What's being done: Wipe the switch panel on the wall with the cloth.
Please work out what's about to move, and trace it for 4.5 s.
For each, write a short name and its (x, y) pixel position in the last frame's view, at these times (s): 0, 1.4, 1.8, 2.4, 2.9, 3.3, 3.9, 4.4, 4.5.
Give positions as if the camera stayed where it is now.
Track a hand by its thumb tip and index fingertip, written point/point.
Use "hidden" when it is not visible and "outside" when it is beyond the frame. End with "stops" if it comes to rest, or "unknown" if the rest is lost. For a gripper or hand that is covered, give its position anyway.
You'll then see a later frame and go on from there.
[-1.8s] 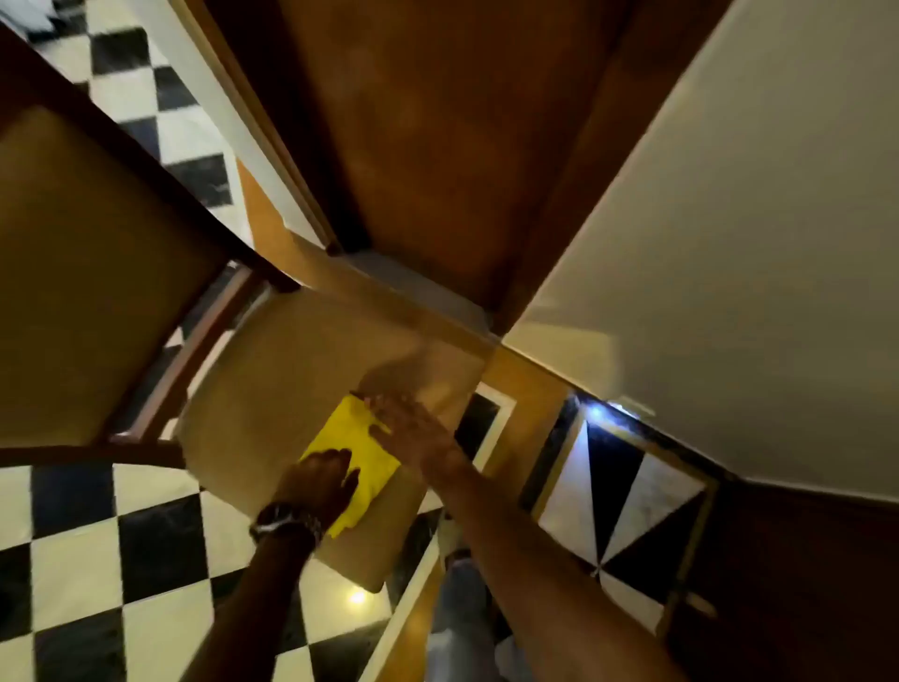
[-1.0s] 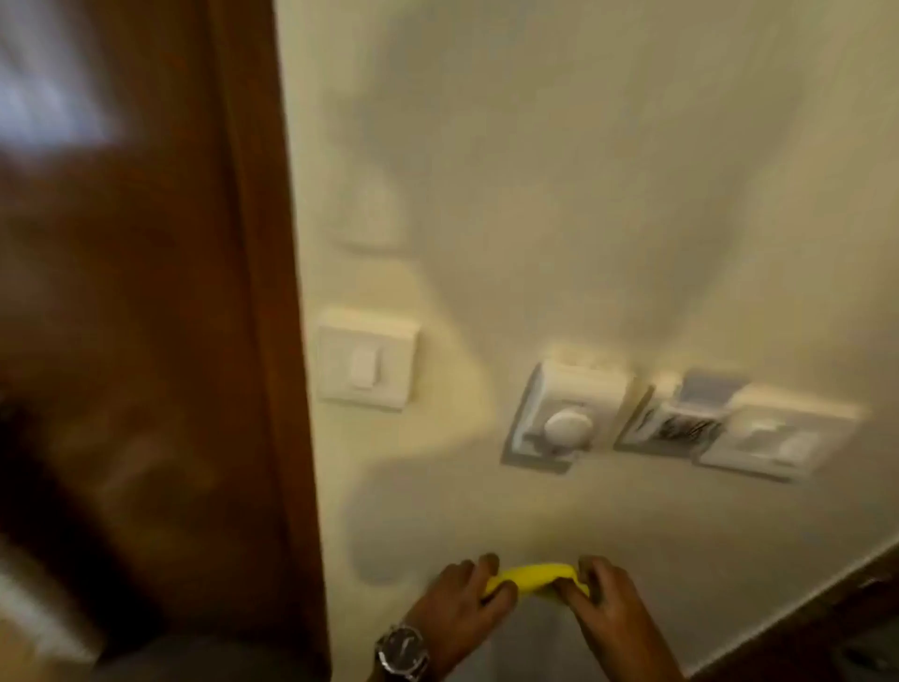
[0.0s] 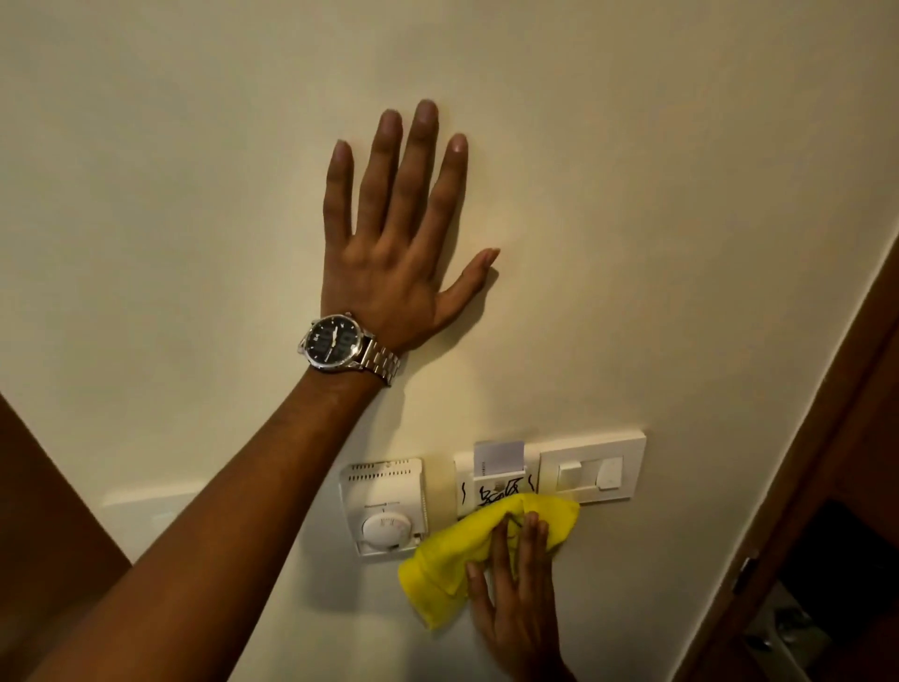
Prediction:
yellow cloth: (478, 546) (475, 533) (484, 539) (478, 531) (469, 521) (464, 540) (486, 518) (507, 523) (504, 529)
right hand: (509, 552)/(538, 503) (457, 548)/(508, 492) (461, 566)/(515, 501) (474, 543)/(495, 492) (453, 525)/(475, 474) (444, 546)/(474, 493) (478, 529)/(514, 472) (482, 539)/(525, 476) (484, 546)/(524, 483)

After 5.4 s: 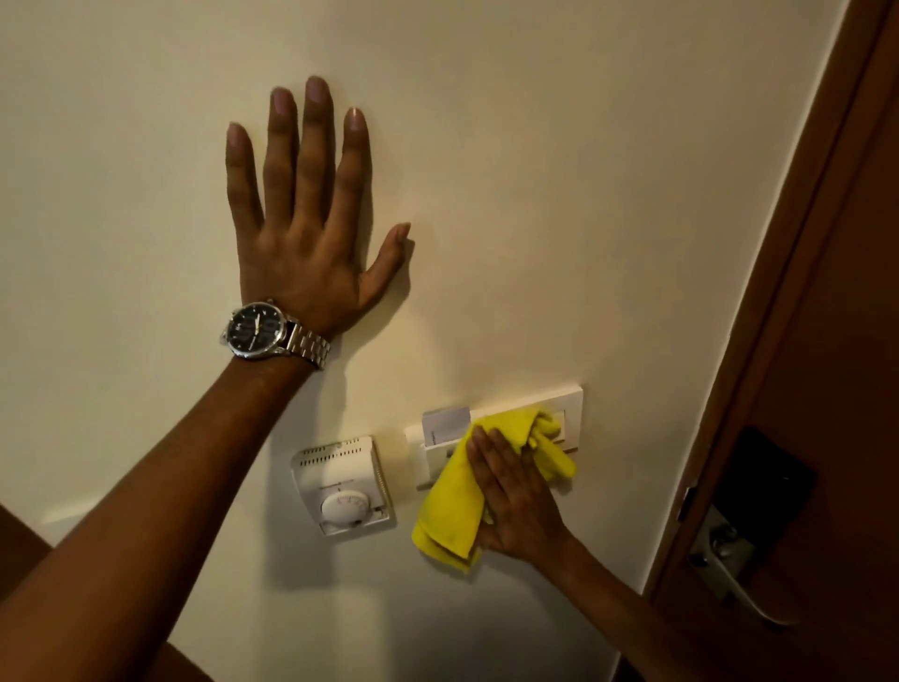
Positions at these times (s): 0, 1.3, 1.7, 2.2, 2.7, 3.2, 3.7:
yellow cloth: (475, 478) (458, 489) (471, 486) (452, 495) (473, 491) (455, 503) (456, 491)
right hand: (459, 506)/(470, 435) (444, 496)/(460, 445) (450, 492)/(474, 440) (420, 501)/(441, 445) (453, 498)/(455, 447) (431, 505)/(465, 453) (432, 489)/(467, 441)

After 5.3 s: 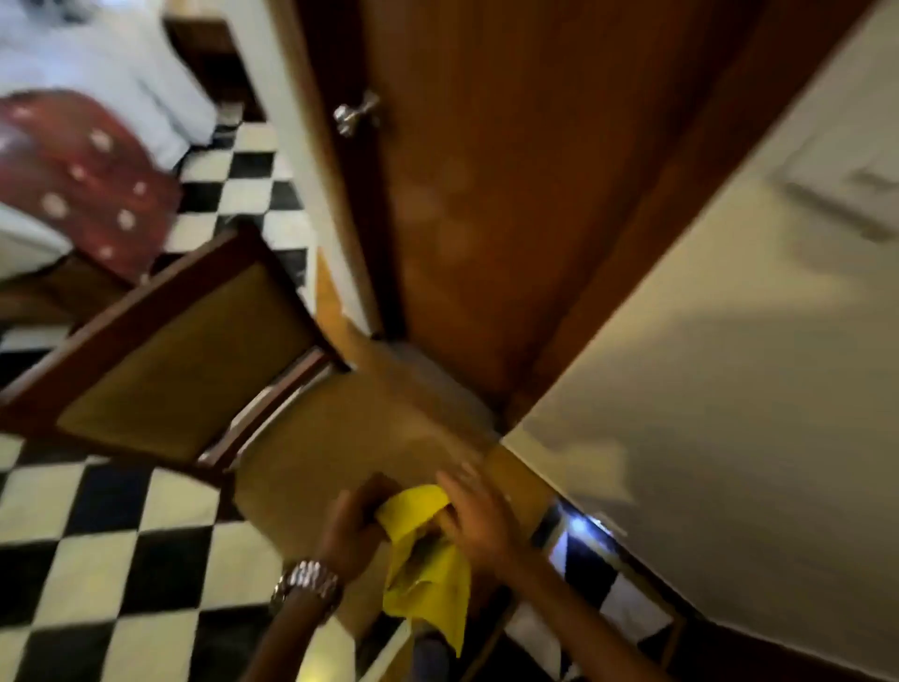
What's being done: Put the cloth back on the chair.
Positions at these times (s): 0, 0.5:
yellow cloth: (426, 560) (352, 496)
left hand: (392, 516)/(395, 497) (329, 568)/(329, 537)
right hand: (470, 524)/(459, 484) (396, 501)/(412, 520)

